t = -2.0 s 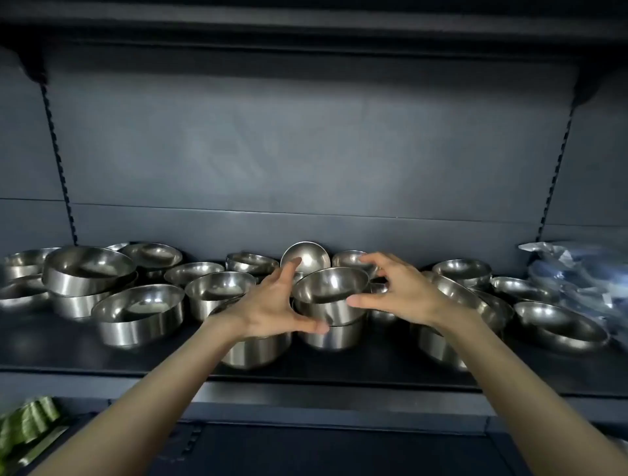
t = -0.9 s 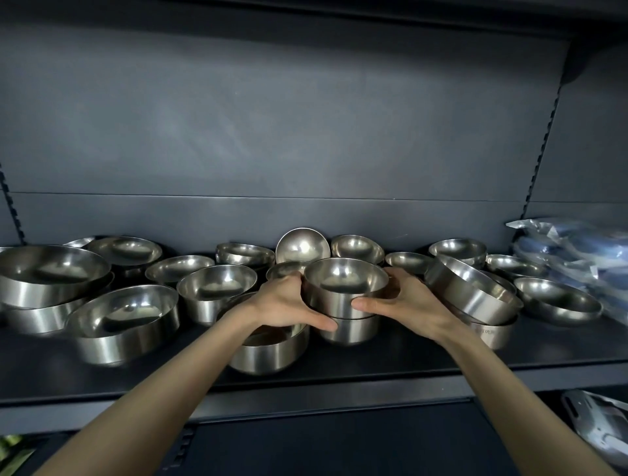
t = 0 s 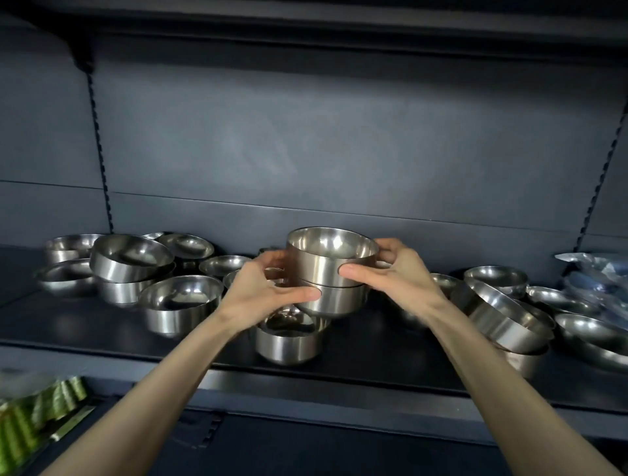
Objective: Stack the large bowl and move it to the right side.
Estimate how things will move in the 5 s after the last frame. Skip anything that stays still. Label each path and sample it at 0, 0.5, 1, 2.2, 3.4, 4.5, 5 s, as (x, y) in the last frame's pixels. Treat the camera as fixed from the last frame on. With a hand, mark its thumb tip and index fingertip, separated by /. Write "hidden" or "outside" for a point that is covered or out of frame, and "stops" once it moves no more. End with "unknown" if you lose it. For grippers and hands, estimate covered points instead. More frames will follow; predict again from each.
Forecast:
large straight-sided steel bowl: (332, 255) (283, 274) (282, 280) (517, 197) (522, 246) (459, 242) (374, 235)
large straight-sided steel bowl: (333, 298) (286, 317) (285, 321) (500, 247) (510, 283) (451, 281) (369, 274)
large straight-sided steel bowl: (290, 337) (290, 337) (290, 337) (488, 285) (501, 312) (444, 313) (365, 305)
large straight-sided steel bowl: (503, 315) (503, 315) (503, 315) (503, 315) (503, 315) (450, 342) (362, 332)
large straight-sided steel bowl: (517, 360) (517, 360) (517, 360) (517, 360) (517, 360) (452, 371) (360, 360)
left hand: (319, 300)/(297, 259) (269, 315)/(254, 279) (267, 336)/(254, 288) (492, 283)/(450, 237) (508, 314)/(486, 281) (459, 355)/(408, 293) (354, 343)/(328, 280)
right hand: (337, 274)/(357, 246) (290, 292)/(309, 264) (283, 308)/(312, 267) (560, 249)/(557, 212) (562, 286)/(553, 251) (492, 317)/(484, 279) (382, 307)/(399, 272)

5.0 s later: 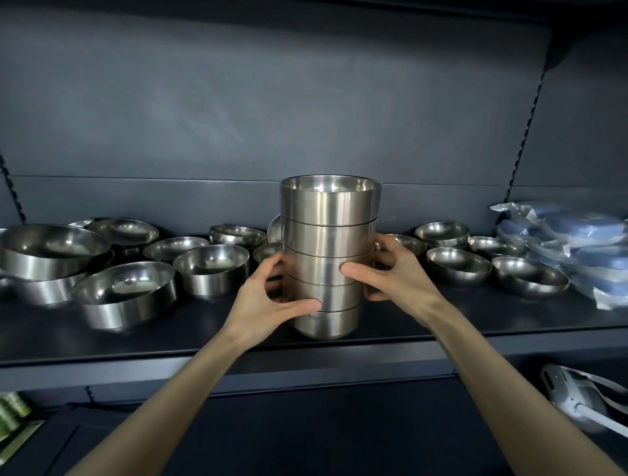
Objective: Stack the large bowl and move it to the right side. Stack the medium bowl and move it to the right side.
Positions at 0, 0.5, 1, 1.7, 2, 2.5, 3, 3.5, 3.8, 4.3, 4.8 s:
large straight-sided steel bowl: (331, 199) (300, 193) stops
large straight-sided steel bowl: (329, 239) (300, 232) (297, 228) (297, 224) stops
large straight-sided steel bowl: (328, 270) (298, 259) (296, 254) (297, 252) stops
large straight-sided steel bowl: (327, 296) (298, 284) (297, 278) (297, 275) (304, 273) stops
large straight-sided steel bowl: (327, 323) (299, 307) (298, 301) stops
medium straight-sided steel bowl: (53, 250) (53, 250) (53, 250) (53, 250) (53, 250) (53, 250) (53, 250) (53, 250) (55, 251) (62, 253) (83, 254)
left hand: (320, 307)/(288, 249) (284, 291)/(262, 243) (283, 285)/(260, 245) (273, 283)/(256, 247) (229, 311)/(224, 264) outside outside outside (6, 291)/(19, 231) (20, 290)/(46, 238) (25, 292)/(53, 255)
right hand: (344, 268)/(357, 233) (303, 256)/(326, 226) (300, 250)/(323, 224) (303, 261)/(328, 226) (316, 298)/(325, 255) (103, 316)/(126, 250) outside (9, 272)/(57, 236) outside/(58, 230) outside/(84, 225) outside/(92, 230)

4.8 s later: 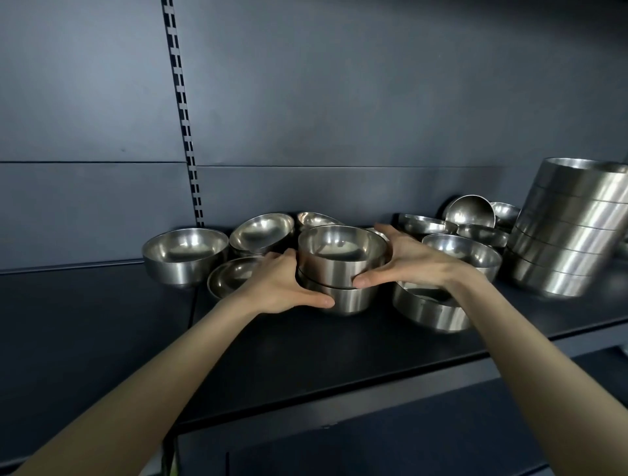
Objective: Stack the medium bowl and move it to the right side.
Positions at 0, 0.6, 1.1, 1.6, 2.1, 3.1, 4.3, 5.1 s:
medium straight-sided steel bowl: (341, 254) (340, 210) (220, 179) (186, 199) (184, 209) (186, 214) (416, 186) (448, 211)
medium straight-sided steel bowl: (341, 297) (341, 256) (220, 228) (171, 239) (170, 246) (173, 253) (413, 249) (468, 256)
medium straight-sided steel bowl: (185, 255) (185, 255) (185, 255) (185, 255) (185, 255) (184, 281) (399, 289) (445, 287)
left hand: (333, 299)/(305, 257) (339, 262)/(309, 216) (202, 232)/(182, 183) (156, 240)/(150, 204) (156, 248)/(150, 214) (154, 278)/(152, 234) (429, 307)/(352, 231) (485, 290)/(416, 247)
right hand: (351, 288)/(359, 227) (363, 244)/(364, 209) (226, 209)/(235, 177) (174, 222)/(191, 202) (162, 231)/(194, 209) (178, 256)/(202, 218) (451, 259)/(456, 209) (492, 261)/(471, 226)

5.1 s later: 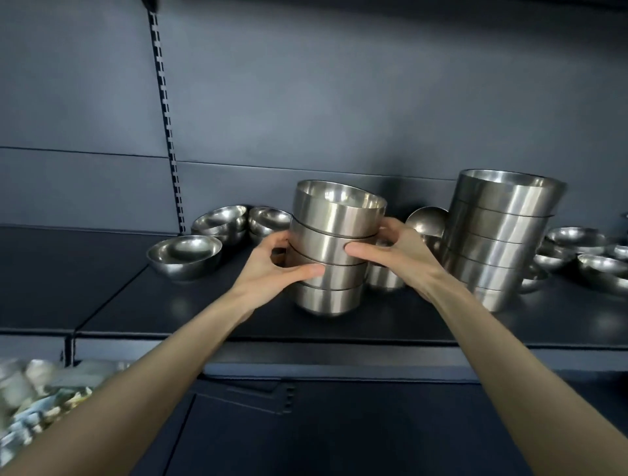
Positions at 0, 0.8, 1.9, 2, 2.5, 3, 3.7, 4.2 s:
medium straight-sided steel bowl: (339, 207) (333, 209) (363, 158) (370, 157) (387, 163) (389, 172) (387, 177) (386, 179)
medium straight-sided steel bowl: (333, 245) (331, 247) (358, 198) (365, 195) (381, 196) (383, 204) (380, 210) (380, 213)
medium straight-sided steel bowl: (329, 275) (327, 274) (354, 229) (360, 224) (376, 223) (379, 232) (376, 237) (375, 241)
medium straight-sided steel bowl: (328, 299) (326, 299) (351, 257) (357, 251) (373, 247) (376, 255) (372, 261) (371, 264)
medium straight-sided steel bowl: (385, 277) (385, 277) (385, 277) (385, 277) (385, 277) (385, 277) (385, 277) (369, 287)
left hand: (324, 271)/(302, 235) (329, 285)/(301, 244) (345, 250)/(321, 206) (350, 244)/(326, 203) (361, 235)/(348, 205) (364, 244)/(351, 211) (358, 250)/(347, 212) (367, 255)/(349, 217)
right hand: (343, 249)/(360, 223) (346, 253)/(362, 224) (374, 221)/(392, 199) (379, 216)/(396, 196) (387, 212)/(406, 199) (388, 222)/(407, 207) (388, 230)/(410, 214) (390, 231)/(413, 214)

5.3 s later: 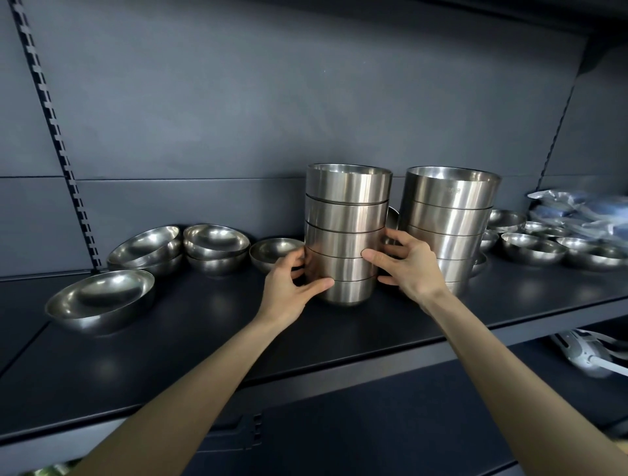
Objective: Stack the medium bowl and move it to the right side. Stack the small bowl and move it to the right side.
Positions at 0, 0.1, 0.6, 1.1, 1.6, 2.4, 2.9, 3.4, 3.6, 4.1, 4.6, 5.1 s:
small rounded steel bowl: (100, 300) (100, 300) (100, 300) (100, 300) (100, 300) (100, 300) (100, 300) (84, 272) (99, 242) (138, 230) (129, 238) (99, 254)
small rounded steel bowl: (145, 246) (145, 246) (145, 246) (145, 246) (145, 246) (145, 246) (145, 246) (145, 246) (145, 246) (145, 246) (134, 262) (101, 280)
left hand: (331, 280)/(306, 246) (331, 280)/(305, 247) (328, 279)/(314, 251) (333, 273)/(319, 236) (241, 387)/(213, 296) outside (68, 346)/(48, 288) (62, 308)/(45, 263) (79, 271)/(65, 234) (124, 258)/(114, 230) (126, 269)/(103, 234) (90, 287)/(72, 250)
right hand: (363, 252)/(379, 229) (363, 252)/(381, 229) (361, 257)/(381, 228) (398, 274)/(402, 235) (344, 333)/(332, 270) (96, 346)/(122, 287) (104, 319)/(143, 275) (89, 287)/(122, 254) (79, 257)/(143, 228) (144, 237)/(169, 216) (133, 247)/(152, 229) (95, 267)/(122, 244)

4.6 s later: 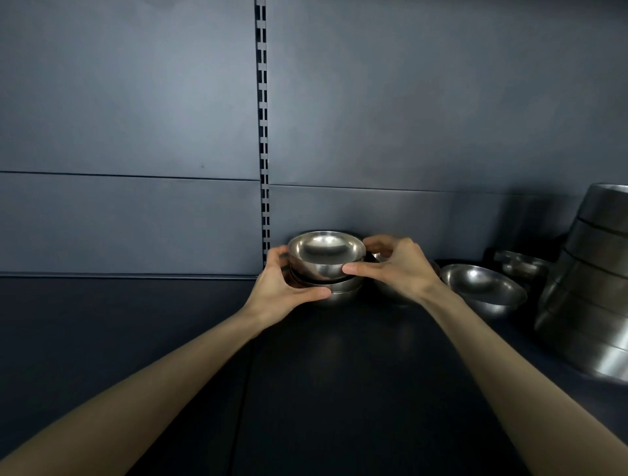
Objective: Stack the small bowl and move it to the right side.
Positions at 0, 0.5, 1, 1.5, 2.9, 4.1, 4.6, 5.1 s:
small rounded steel bowl: (326, 254) (315, 275) (319, 279) (318, 279) (318, 278) (415, 209) (416, 227) (412, 231)
small rounded steel bowl: (330, 282) (318, 305) (320, 311) (320, 311) (319, 310) (409, 235) (411, 251) (408, 255)
small rounded steel bowl: (334, 296) (334, 296) (334, 296) (334, 296) (325, 320) (404, 255) (406, 268) (402, 270)
left hand: (328, 292)/(297, 246) (309, 313)/(283, 266) (309, 314)/(290, 272) (308, 316)/(292, 276) (308, 321)/(291, 274) (395, 258)/(379, 225) (401, 267)/(387, 236) (398, 272)/(383, 243)
right hand: (341, 269)/(353, 247) (328, 294)/(345, 267) (335, 306)/(356, 263) (338, 303)/(355, 269) (337, 304)/(358, 269) (429, 243)/(446, 223) (431, 256)/(447, 238) (426, 257)/(445, 239)

